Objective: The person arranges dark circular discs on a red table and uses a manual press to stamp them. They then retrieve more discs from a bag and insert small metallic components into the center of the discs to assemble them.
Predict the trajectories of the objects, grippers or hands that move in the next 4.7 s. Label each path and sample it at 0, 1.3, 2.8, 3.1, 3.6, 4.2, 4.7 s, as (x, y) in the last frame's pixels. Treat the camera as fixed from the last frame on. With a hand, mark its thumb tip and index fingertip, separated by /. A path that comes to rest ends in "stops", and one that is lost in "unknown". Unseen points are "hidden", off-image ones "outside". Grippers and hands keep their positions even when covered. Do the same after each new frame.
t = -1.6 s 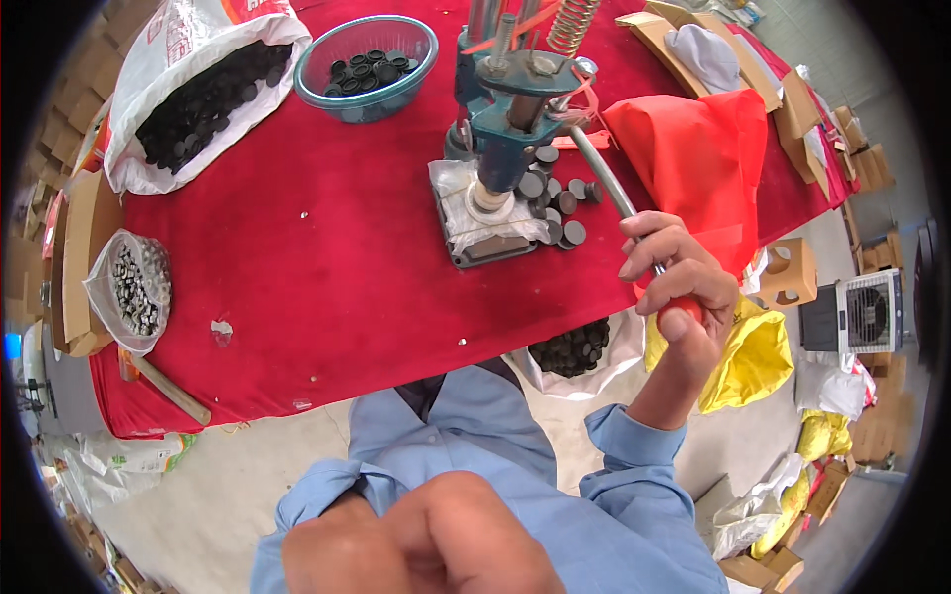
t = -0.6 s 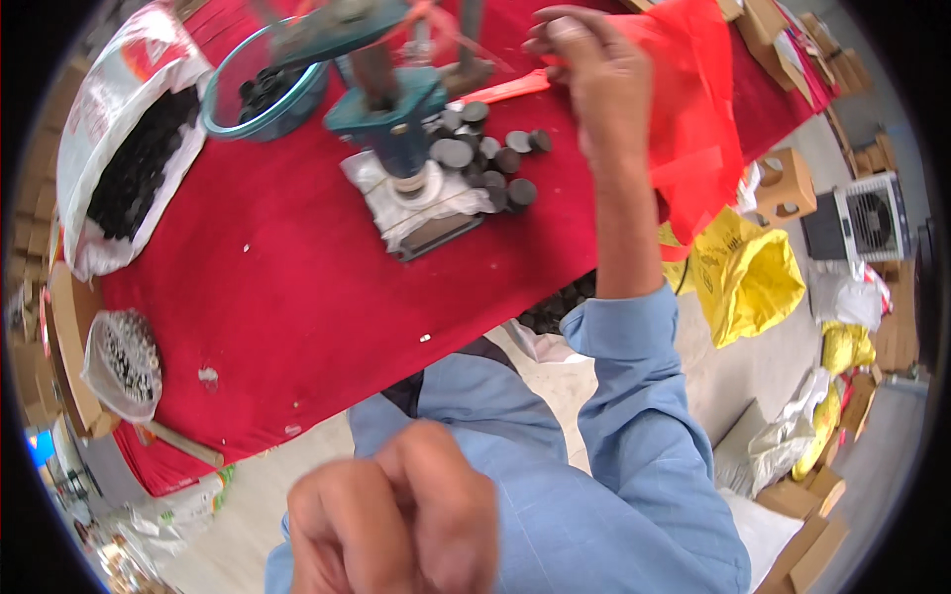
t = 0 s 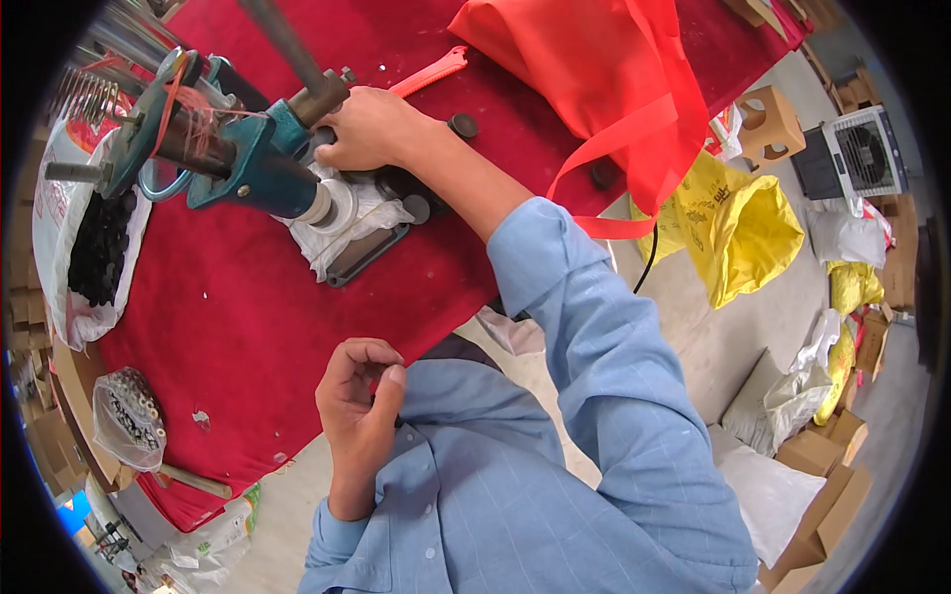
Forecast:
pile of assembled dark discs: (413, 181) (436, 196) (535, 204) (520, 216) (538, 218) (569, 225) (516, 313)
left hand: (396, 370)/(390, 357) (477, 274)/(404, 214) (495, 188)/(451, 143) (478, 177)/(441, 143) (498, 191)/(493, 165) (541, 200)/(550, 188) (364, 321)/(369, 306)
right hand: (325, 155)/(325, 135) (404, 134)/(400, 105) (527, 143)/(521, 112) (493, 149)/(477, 128) (543, 186)/(525, 169) (569, 176)/(551, 168) (570, 182)/(556, 170)

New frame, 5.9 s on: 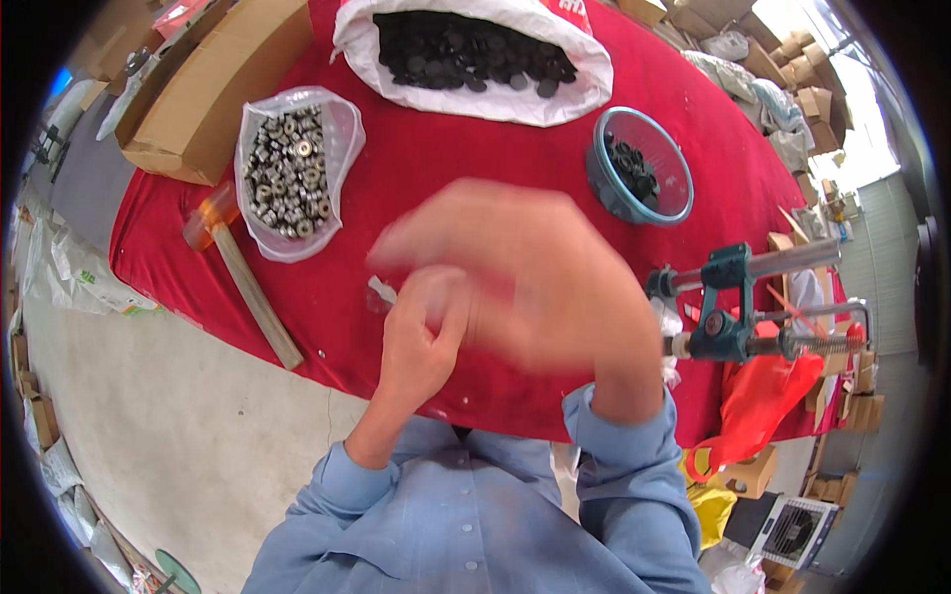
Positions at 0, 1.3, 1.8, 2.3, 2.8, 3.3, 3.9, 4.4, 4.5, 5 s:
batch of black disc shells: (461, 62) (473, 88) (480, 116) (488, 193) (470, 219) (483, 208) (508, 238) (508, 258) (508, 260) (511, 275)
left hand: (464, 301)/(461, 273) (469, 67)/(462, 54) (477, 103)/(478, 99) (486, 177)/(491, 169) (439, 132)/(425, 107) (467, 151)/(454, 119) (498, 211)/(500, 175) (437, 230)/(437, 190) (426, 236)/(417, 194) (478, 280)/(461, 223)
right hand: (451, 295)/(415, 247) (480, 74)/(492, 60) (486, 107)/(483, 106) (498, 179)/(497, 175) (465, 106)/(464, 87) (468, 121)/(466, 105) (527, 205)/(521, 183) (453, 275)/(472, 222) (447, 248)/(467, 196) (504, 297)/(533, 246)

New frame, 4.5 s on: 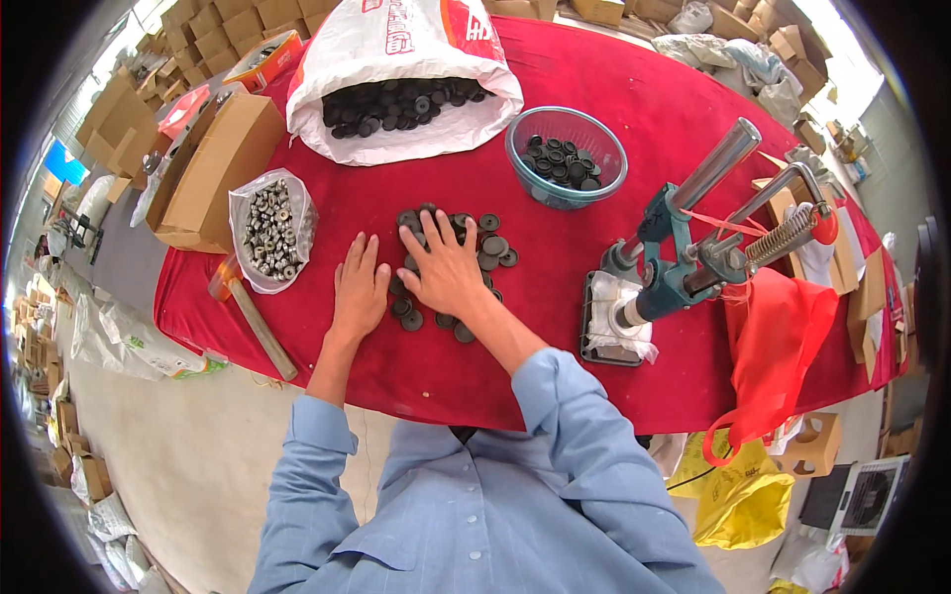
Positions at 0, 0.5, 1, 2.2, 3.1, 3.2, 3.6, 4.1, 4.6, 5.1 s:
batch of black disc shells: (450, 270) (458, 282) (455, 286) (435, 282) stops
left hand: (387, 268)/(375, 236) (437, 296)/(414, 251) (435, 295)/(434, 263) (419, 250)/(417, 229) (412, 236)/(408, 222) (411, 240)/(407, 228) (407, 252)/(404, 235) (443, 273)/(442, 254) (373, 275)/(371, 269) (420, 282)/(414, 259)
right hand: (404, 273)/(410, 227) (458, 304)/(478, 255) (460, 239)/(462, 218) (501, 216)/(491, 201) (459, 212)/(458, 205) (461, 206)/(458, 199) (501, 226)/(497, 214) (472, 265)/(468, 242) (485, 254)/(481, 240) (499, 245)/(496, 233)

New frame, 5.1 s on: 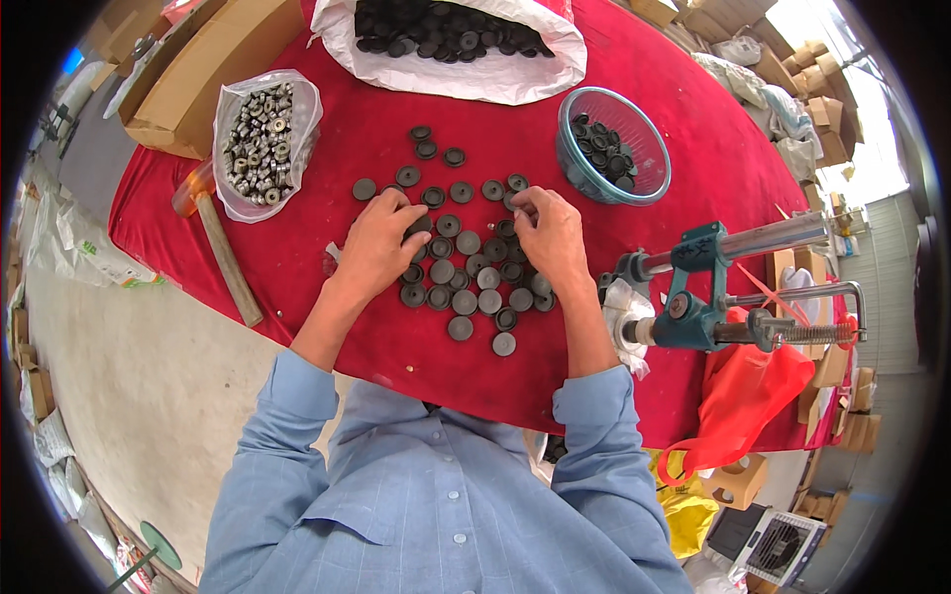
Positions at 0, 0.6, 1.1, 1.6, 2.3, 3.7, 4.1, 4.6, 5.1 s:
black disc shell: hidden hidden (345, 250) (337, 221) (342, 212) stops
black disc shell: hidden hidden hidden hidden (437, 276) (354, 258) stops
black disc shell: hidden hidden hidden hidden hidden hidden hidden (466, 307) (408, 304)
black disc shell: hidden hidden hidden hidden hidden (560, 284) (560, 284) (560, 288) (565, 228)
left hand: (421, 235)/(421, 208) (361, 229)/(354, 211) (351, 254)/(341, 239) (349, 226)/(341, 214) (442, 291)/(442, 264) (405, 306)/(411, 282) (456, 332)/(462, 297) (460, 321)/(467, 303) (396, 309)/(396, 298)
right hand: (518, 216)/(518, 202) (466, 253)/(471, 230) (477, 236)/(479, 228) (487, 223)/(479, 209) (485, 291)/(497, 280) (455, 321)/(463, 298) (469, 318)/(472, 304) (560, 293)/(564, 277) (559, 257)/(564, 235)

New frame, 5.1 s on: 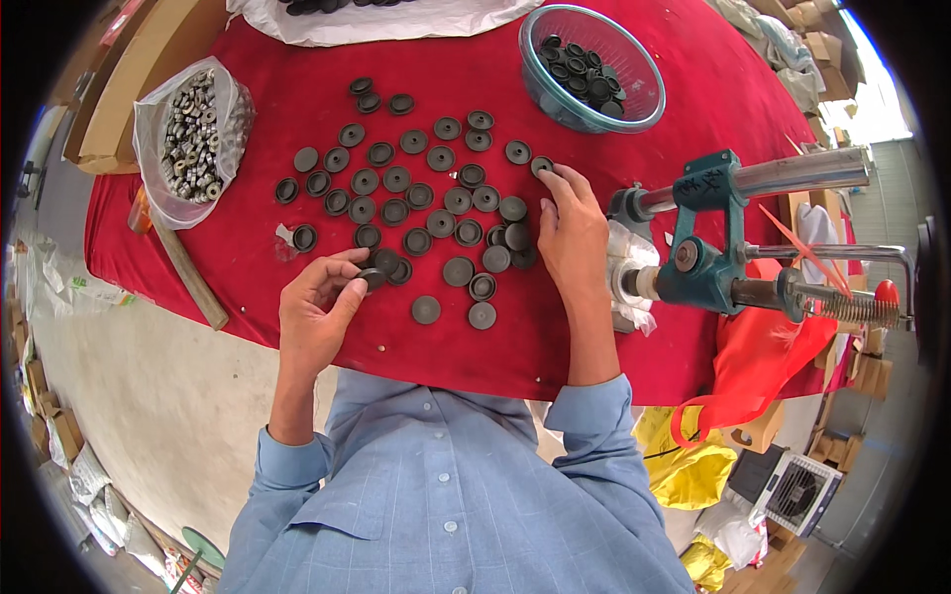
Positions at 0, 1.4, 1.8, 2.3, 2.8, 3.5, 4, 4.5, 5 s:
black disc shell: (370, 278) (325, 277) stops
black disc shell: hidden hidden (425, 310) (427, 308) (400, 316) (371, 313) stops
left hand: (359, 284)/(357, 272) (452, 286)/(453, 262) (414, 300)/(419, 289) (433, 330)/(427, 310) (392, 312)/(393, 296) (340, 312)/(297, 261) (340, 306)/(295, 253) (319, 294)/(277, 246) (305, 240)/(270, 191)
right hand: (540, 200)/(543, 173) (522, 258)/(532, 244) (508, 286)/(505, 254) (510, 301)/(516, 289) (495, 343)/(503, 317) (495, 332)/(496, 318) (485, 217)/(488, 178) (504, 174)/(498, 147) (499, 143)/(489, 120)

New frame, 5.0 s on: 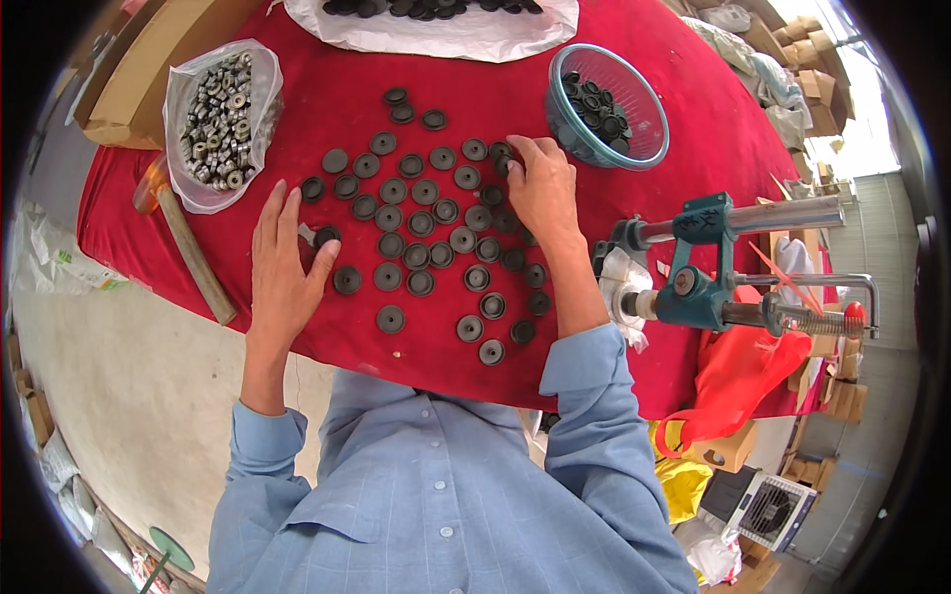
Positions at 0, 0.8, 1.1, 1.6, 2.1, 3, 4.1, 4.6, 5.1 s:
batch of black disc shells: (434, 223) (441, 225) (445, 221) (442, 226) (435, 203) (433, 200) (441, 202) stops
black disc shell: (391, 319) (391, 319) (391, 319) (391, 319) (393, 277) hidden hidden hidden hidden
left hand: (325, 241)/(295, 187) (408, 142)/(399, 91) (435, 154)/(438, 102) (412, 336)/(360, 238) (388, 269)/(335, 198) (404, 306)/(399, 237) (249, 73)/(231, 49) (253, 82)/(238, 60) (233, 65)/(223, 68)
right hand: (517, 168)/(510, 145) (538, 178)/(542, 156) (520, 168)/(526, 143) (465, 364)/(533, 277) (469, 286)/(535, 222) (420, 317)/(428, 271) (536, 268)/(537, 247) stops

